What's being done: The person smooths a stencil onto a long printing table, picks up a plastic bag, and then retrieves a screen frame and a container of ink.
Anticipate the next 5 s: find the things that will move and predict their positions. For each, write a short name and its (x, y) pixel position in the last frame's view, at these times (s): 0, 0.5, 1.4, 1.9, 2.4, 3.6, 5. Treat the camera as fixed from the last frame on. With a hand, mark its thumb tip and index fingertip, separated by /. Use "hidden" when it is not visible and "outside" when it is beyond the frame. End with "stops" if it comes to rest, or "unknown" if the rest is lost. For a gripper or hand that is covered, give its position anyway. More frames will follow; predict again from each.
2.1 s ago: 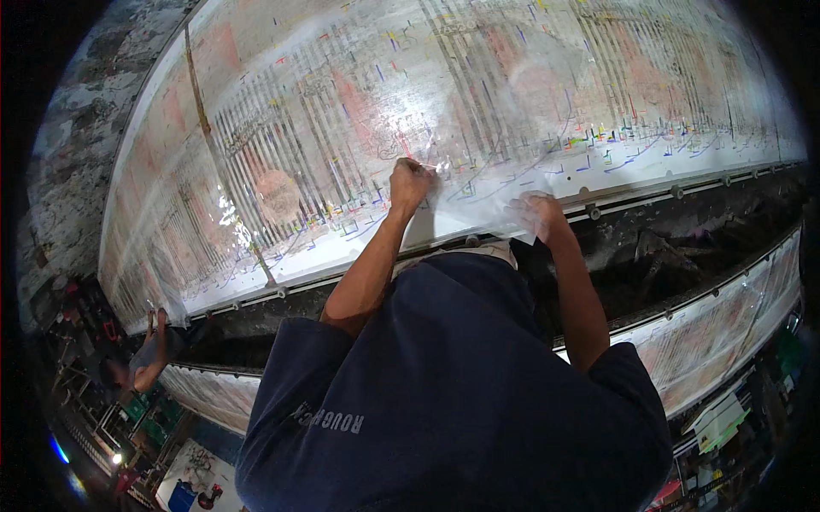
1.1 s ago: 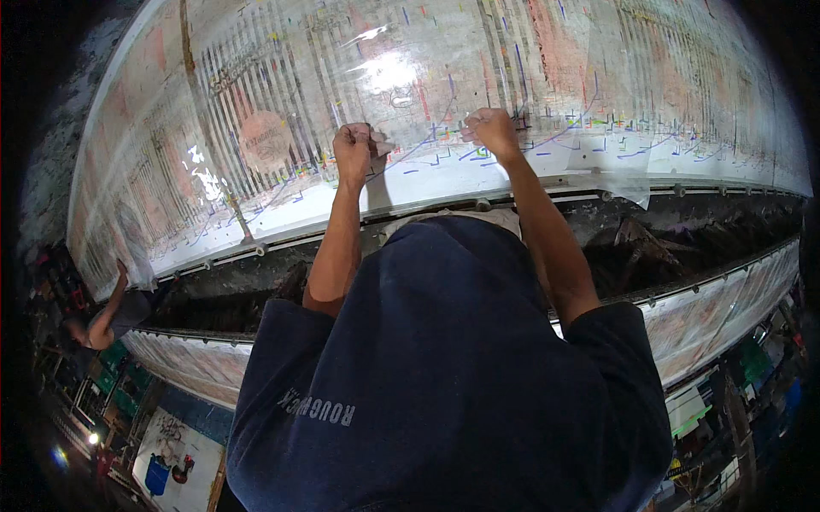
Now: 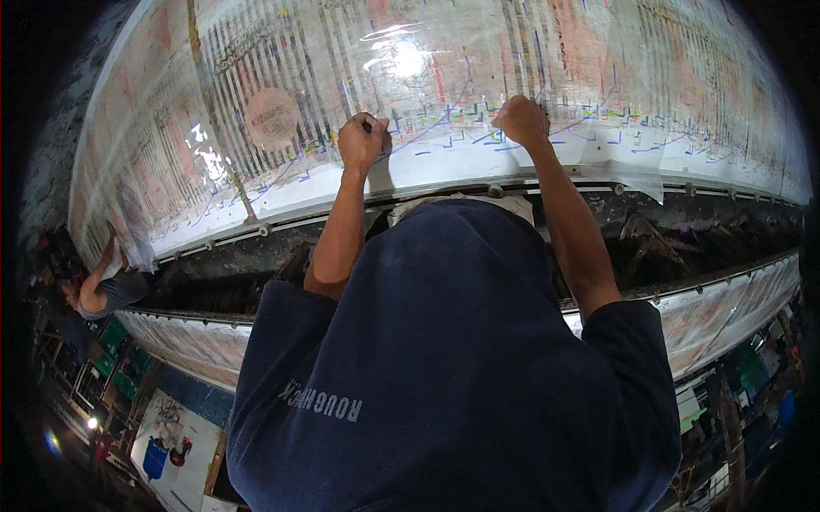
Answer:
clear plastic sheet: (436, 70) (437, 72) (426, 65) (432, 45) (432, 45) (432, 45) hidden
clear plastic sheet: (618, 125) (618, 125) (618, 125) (607, 116) (582, 104) (665, 87) (551, 43)
left hand: (383, 122)/(376, 128) (386, 125)/(377, 133) (451, 73)/(441, 38) (480, 64)/(463, 45) (562, 131)/(538, 113) (644, 74)/(639, 91) (504, 66)/(485, 71)
right hand: (496, 121)/(505, 117) (498, 117)/(509, 116) (506, 124)/(514, 117) (634, 138)/(648, 135) (623, 155)/(624, 146) (694, 133)/(689, 132) (597, 87)/(604, 87)

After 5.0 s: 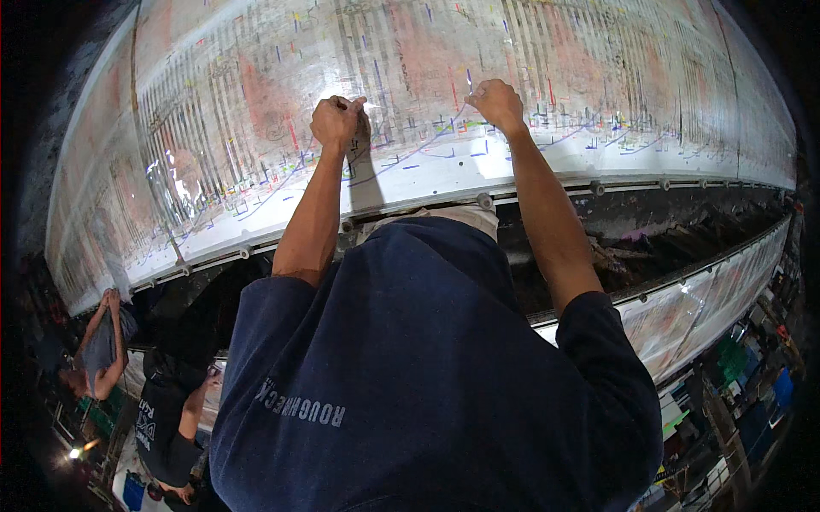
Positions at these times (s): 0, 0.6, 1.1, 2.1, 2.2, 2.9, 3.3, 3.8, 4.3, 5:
clear plastic sheet: (413, 67) (411, 68) (412, 71) (489, 62) (489, 62) hidden hidden hidden hidden hidden
clear plastic sheet: hidden hidden hidden (579, 108) (580, 109) (583, 46) (532, 50) (525, 68) (530, 71) (531, 73)
left hand: (363, 101)/(349, 110) (365, 100)/(349, 110) (366, 101)/(350, 110) (523, 129)/(503, 104) (526, 130)/(504, 106) (565, 57)/(557, 62) (493, 76)/(482, 80) (487, 106)/(475, 110) stops
right hand: (468, 100)/(480, 98) (470, 99)/(480, 96) (471, 98)/(481, 98) (589, 156)/(617, 157) (586, 155)/(613, 157) (649, 84)/(649, 77) (574, 102)/(574, 101) (573, 125)/(579, 121) stops

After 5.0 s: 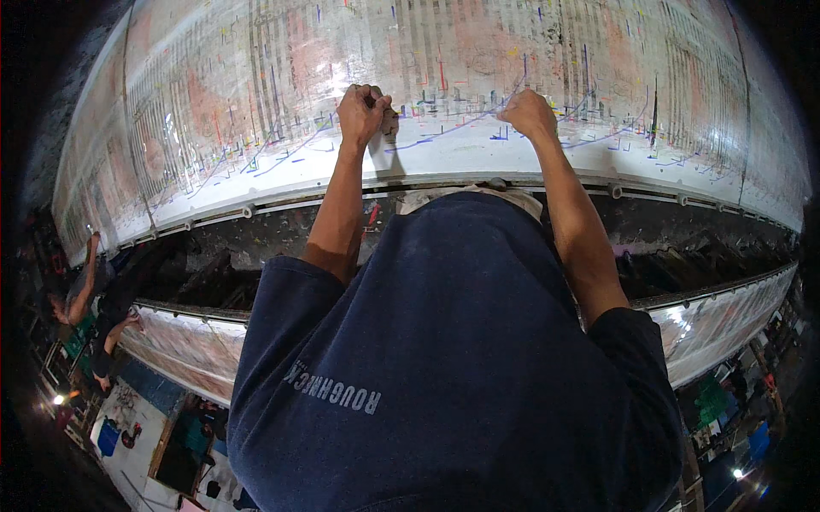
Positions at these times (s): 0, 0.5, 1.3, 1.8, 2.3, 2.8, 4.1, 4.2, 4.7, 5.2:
clear plastic sheet: (442, 58) (459, 47) (459, 47) (459, 47) hidden hidden hidden hidden hidden hidden
left hand: (387, 100)/(375, 100) (442, 76)/(430, 45) (556, 115)/(546, 96) (625, 135)/(622, 123) (727, 155)/(730, 152) (729, 157)/(731, 142) (775, 240)/(774, 238) (777, 240)/(776, 237) (792, 247)/(791, 246) (798, 233)/(798, 232)
right hand: (501, 117)/(513, 115) (501, 118)/(517, 102) (567, 128)/(566, 126) (690, 176)/(688, 174) (718, 247)/(716, 246) (732, 270)/(731, 270) (775, 254)/(774, 253) (776, 251)/(774, 251) stops

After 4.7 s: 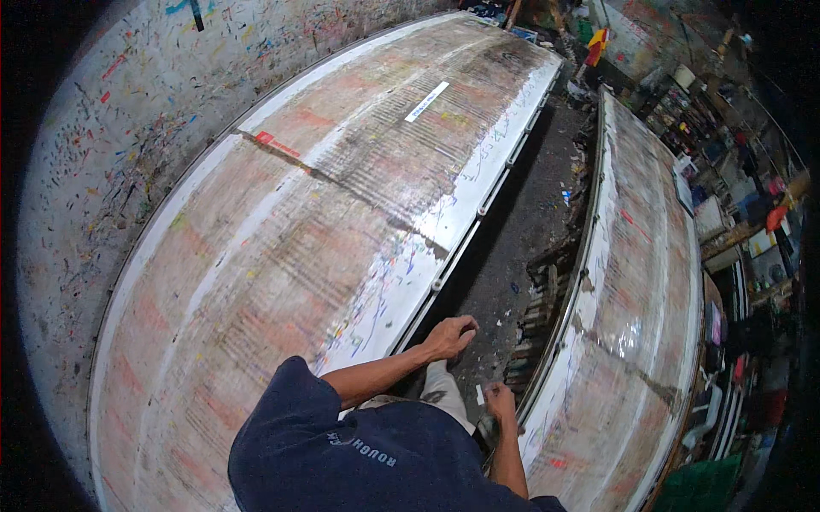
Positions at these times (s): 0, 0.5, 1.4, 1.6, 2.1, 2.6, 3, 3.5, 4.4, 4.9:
white paper strip with blue handwriting: (427, 101) (427, 101) (426, 105) (425, 106) (424, 108) (444, 114) (489, 115) (578, 99) (594, 76) (586, 58)
left hand: (471, 334)/(472, 329) (486, 200)/(484, 196) (413, 129)/(401, 123) (412, 130)/(400, 123) (408, 131)/(397, 130) (445, 141)/(445, 143) (510, 135)/(511, 138) (574, 113)/(570, 114) (575, 60)/(573, 60) (568, 40)/(565, 39)
right hand: (482, 389)/(483, 388) (529, 276)/(527, 280) (535, 196)/(537, 200) (529, 197)/(528, 201) (546, 195)/(548, 196) (534, 188)/(535, 193) (538, 139)/(535, 140) (584, 102)/(576, 102) (611, 87)/(609, 88) (602, 69)/(600, 70)

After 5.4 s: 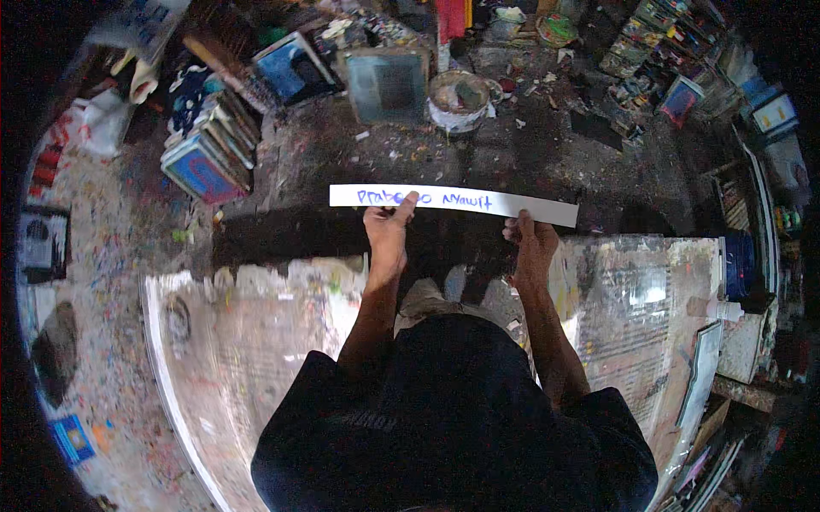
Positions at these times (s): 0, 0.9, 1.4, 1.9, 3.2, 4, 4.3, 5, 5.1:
white paper strip with blue handwriting: (455, 200) (563, 94) (632, 115) (679, 153) (746, 248) hidden hidden hidden hidden
translucent plastic bag: (700, 378) (700, 378) (700, 378) (700, 378) (700, 378) (700, 378) (700, 375) (684, 384) (682, 384)
left hand: (409, 195)/(404, 201) (522, 51)/(524, 67) (621, 73)/(617, 80) (681, 119)/(674, 121) (742, 254)/(751, 260) (736, 277)/(734, 281) stops
right hand: (529, 210)/(520, 215) (604, 134)/(593, 138) (649, 163)/(642, 163) (677, 189)/(669, 187) (737, 241)/(738, 250) (694, 359)/(688, 368) (699, 358)/(693, 362) (685, 377)/(680, 383) (684, 377)/(679, 383)

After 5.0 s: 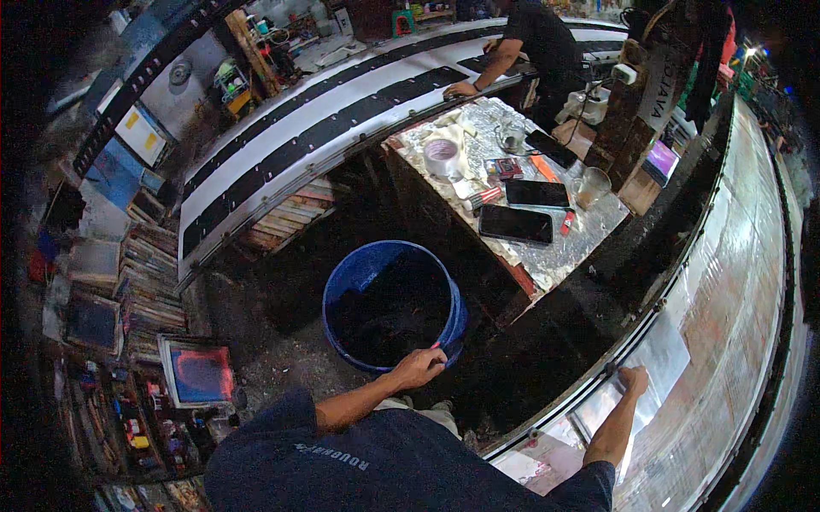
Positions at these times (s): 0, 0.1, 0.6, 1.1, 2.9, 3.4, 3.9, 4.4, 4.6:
translucent plastic bag: (637, 381) (635, 379) (636, 380) (636, 377) (639, 377) (690, 421) (642, 400) (441, 445) (453, 477)
left hand: (443, 368)/(443, 361) (442, 366)/(443, 359) (447, 364)/(447, 358) (443, 364)/(444, 358) (441, 368)/(441, 364) (458, 361)/(458, 362) (482, 353)/(487, 334) (452, 384)/(477, 336) (467, 431)/(492, 423)
right hand: (623, 371)/(632, 376) (622, 371)/(632, 376) (623, 368)/(629, 373) (624, 364)/(627, 367) (650, 372)/(654, 369) (733, 390)/(734, 381) (695, 437)/(704, 415) (512, 502)/(542, 481) outside

